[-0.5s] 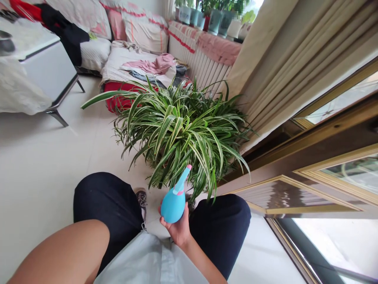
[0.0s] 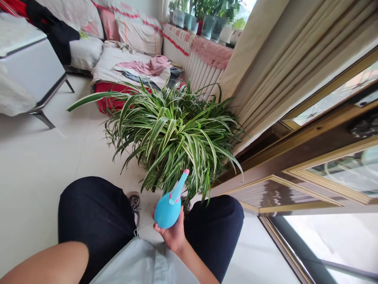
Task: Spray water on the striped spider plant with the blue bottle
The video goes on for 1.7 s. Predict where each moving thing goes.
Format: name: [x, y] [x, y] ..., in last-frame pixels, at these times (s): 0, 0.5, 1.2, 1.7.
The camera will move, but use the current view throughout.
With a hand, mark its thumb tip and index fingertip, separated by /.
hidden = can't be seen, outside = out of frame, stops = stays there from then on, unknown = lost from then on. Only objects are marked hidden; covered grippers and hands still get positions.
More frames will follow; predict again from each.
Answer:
blue spray bottle with pink nozzle: [169, 207] [165, 211] [175, 204] [177, 203]
right hand: [181, 204]/[163, 204] [183, 208]/[176, 198] [176, 194]/[180, 182] [180, 197]/[184, 184]

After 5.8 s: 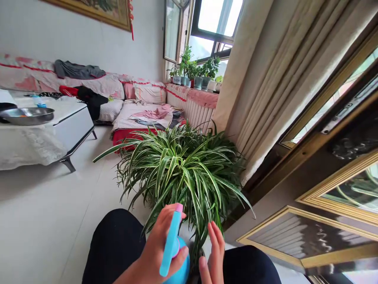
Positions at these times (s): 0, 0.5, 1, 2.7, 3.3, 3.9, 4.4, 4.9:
blue spray bottle with pink nozzle: [175, 256] [168, 243] [169, 249] [175, 253] [169, 236] [177, 249] [177, 246] [177, 243]
left hand: [184, 245]/[183, 212] [165, 222]/[165, 210] [176, 227]/[174, 202] [182, 253]/[177, 214] [174, 244]/[173, 222] [179, 267]/[183, 241] [177, 259]/[180, 235] [176, 258]/[177, 235]

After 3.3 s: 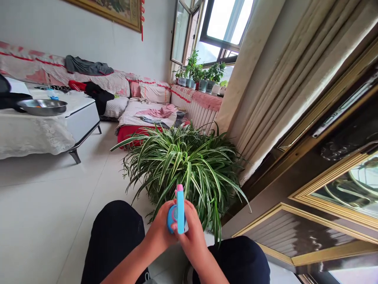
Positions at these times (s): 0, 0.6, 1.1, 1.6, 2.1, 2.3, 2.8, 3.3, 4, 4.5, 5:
blue spray bottle with pink nozzle: [177, 217] [183, 229] [183, 226] [182, 225] [183, 224] [191, 227] [203, 228] [228, 244] [227, 244] [214, 252] [206, 261]
left hand: [180, 225]/[179, 207] [183, 245]/[187, 224] [182, 238]/[185, 219] [180, 238]/[182, 219] [182, 237]/[185, 217] [191, 244]/[193, 222] [203, 244]/[205, 225] [222, 266]/[230, 244] [222, 260]/[229, 238] [210, 267]/[216, 246] [205, 277]/[209, 259]
right hand: [174, 225]/[176, 205] [177, 223]/[188, 207] [179, 224]/[185, 197] [181, 215]/[181, 211] [179, 218]/[185, 194] [191, 216]/[196, 198] [204, 215]/[203, 209] [230, 229]/[235, 216] [228, 229]/[230, 214] [217, 235]/[216, 231] [205, 244]/[208, 229]

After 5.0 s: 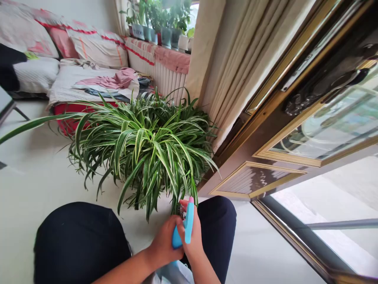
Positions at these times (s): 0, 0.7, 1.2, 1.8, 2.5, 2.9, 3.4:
blue spray bottle with pink nozzle: [182, 232] [148, 240] [125, 230] [128, 226] [135, 227] [121, 237] [133, 226]
left hand: [182, 243]/[185, 227] [153, 250]/[146, 213] [133, 222]/[119, 205] [128, 213]/[123, 206] [133, 215]/[136, 202] [121, 223]/[128, 206] [141, 214]/[139, 197]
right hand: [180, 218]/[181, 203] [142, 232]/[147, 208] [115, 261]/[124, 208] [143, 218]/[123, 233] [145, 222]/[126, 233] [133, 233]/[134, 219] [133, 252]/[142, 214]

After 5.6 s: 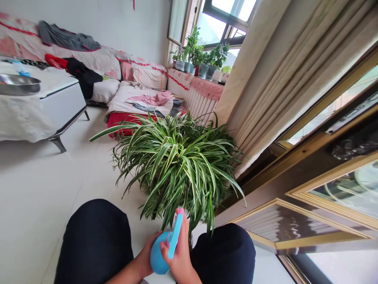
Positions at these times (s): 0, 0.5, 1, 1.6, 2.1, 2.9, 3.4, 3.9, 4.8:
blue spray bottle with pink nozzle: [164, 251] [165, 252] [171, 255] [193, 256] [200, 252] [192, 251] [200, 252] [199, 257] [216, 208]
right hand: [164, 240]/[178, 213] [167, 240]/[170, 227] [175, 243]/[181, 224] [197, 246]/[208, 221] [207, 238]/[210, 226] [200, 240]/[201, 224] [204, 245]/[210, 218] [205, 241]/[205, 228] [222, 193]/[223, 171]

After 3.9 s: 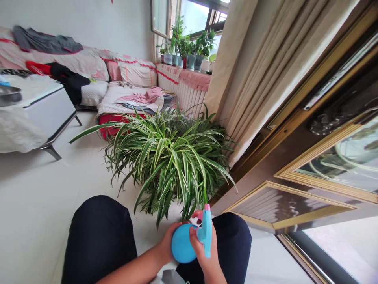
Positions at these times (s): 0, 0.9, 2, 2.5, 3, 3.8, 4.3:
blue spray bottle with pink nozzle: [189, 241] [193, 193] [213, 164] [245, 136] [232, 154] [167, 227] [182, 228]
left hand: [186, 222]/[191, 225] [167, 193]/[188, 198] [156, 190]/[183, 197] [151, 197]/[178, 202] [160, 201]/[182, 206] [161, 213]/[175, 221] [170, 213]/[188, 222]
right hand: [193, 226]/[193, 215] [198, 178]/[200, 158] [207, 142]/[211, 127] [245, 110]/[250, 96] [230, 129]/[235, 115] [168, 211]/[168, 205] [186, 210]/[194, 188]

